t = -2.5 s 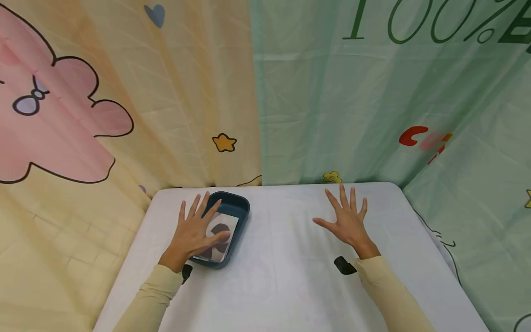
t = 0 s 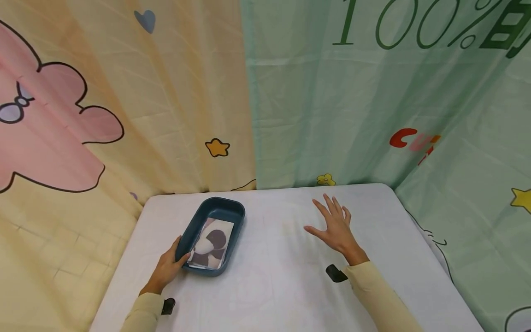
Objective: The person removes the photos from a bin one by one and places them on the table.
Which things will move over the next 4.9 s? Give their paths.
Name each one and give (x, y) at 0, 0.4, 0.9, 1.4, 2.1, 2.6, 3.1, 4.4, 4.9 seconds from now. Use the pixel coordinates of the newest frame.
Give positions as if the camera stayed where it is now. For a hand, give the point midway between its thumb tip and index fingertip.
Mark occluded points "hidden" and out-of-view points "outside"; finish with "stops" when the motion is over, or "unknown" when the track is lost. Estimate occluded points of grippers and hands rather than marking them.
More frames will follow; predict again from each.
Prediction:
dark teal plastic bin: (211, 236) (212, 237) (217, 239) (226, 246) (233, 252) (236, 253) (239, 254) stops
left hand: (181, 246) (182, 249) (188, 252) (198, 261) (206, 270) (210, 274) (214, 276) (222, 278) (221, 275)

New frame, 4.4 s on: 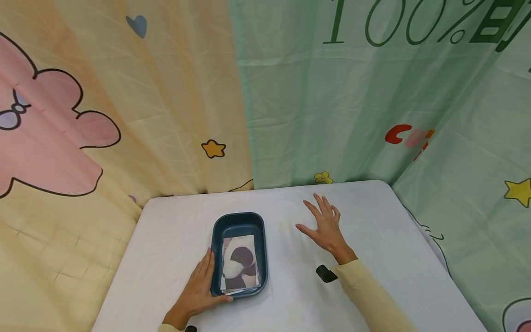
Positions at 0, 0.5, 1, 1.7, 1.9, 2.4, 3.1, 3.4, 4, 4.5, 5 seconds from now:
photo of gray and white round shapes: (240, 262) (240, 262) (240, 262) (240, 262) (239, 263) (239, 267) (238, 266) (238, 266) (243, 259) (254, 236) (280, 218)
right hand: (299, 215) (287, 214) (264, 218) (234, 235) (231, 238) (231, 246) (230, 245) (232, 244) (245, 236) (260, 213) (284, 197)

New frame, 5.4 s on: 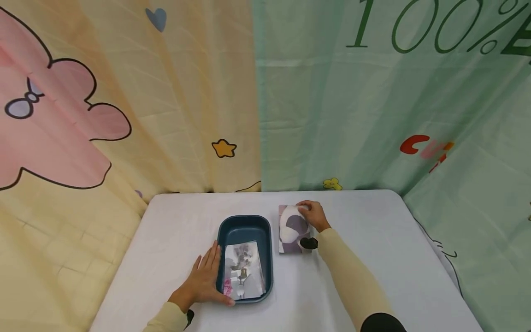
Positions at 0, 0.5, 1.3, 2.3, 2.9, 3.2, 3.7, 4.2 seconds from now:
pale cat photo with pink corner: (243, 270) (243, 270) (243, 270) (243, 272) (242, 270) (243, 272) (245, 270) (267, 232)
right hand: (297, 208) (296, 214) (264, 224) (240, 249) (236, 247) (236, 247) (247, 244) (278, 211)

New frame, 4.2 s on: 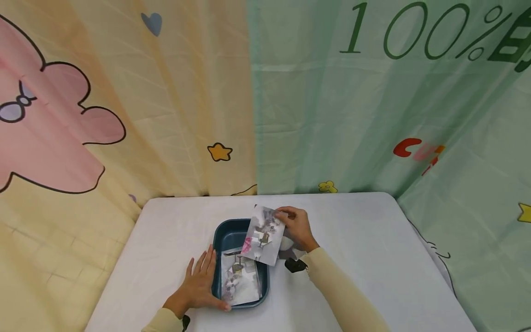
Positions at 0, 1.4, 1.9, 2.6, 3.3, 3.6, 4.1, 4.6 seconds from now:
pale cat photo with pink corner: (263, 235) (324, 236) stops
right hand: (274, 214) (329, 215) (303, 218) (251, 238) (232, 260) (232, 261) (229, 260) (240, 259)

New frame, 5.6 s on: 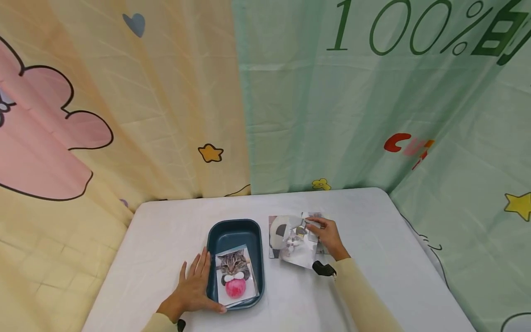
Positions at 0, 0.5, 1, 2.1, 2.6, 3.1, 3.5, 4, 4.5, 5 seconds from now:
pale gray and white cat photo: (300, 242) (340, 235) (358, 241) stops
right hand: (304, 224) (345, 215) (361, 223) (312, 223) (271, 229) (240, 241) (229, 247) (227, 254) stops

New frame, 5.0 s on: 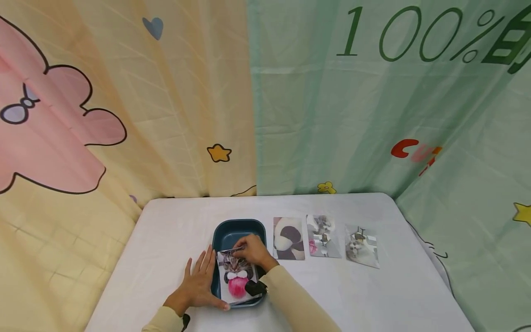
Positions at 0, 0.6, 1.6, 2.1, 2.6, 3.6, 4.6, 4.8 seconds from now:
photo of tabby cat with pink ball: (237, 276) (245, 265) (295, 271) (287, 287) (288, 280) stops
right hand: (230, 255) (240, 243) (298, 247) (286, 264) (289, 255) (234, 248) (231, 257) (229, 257)

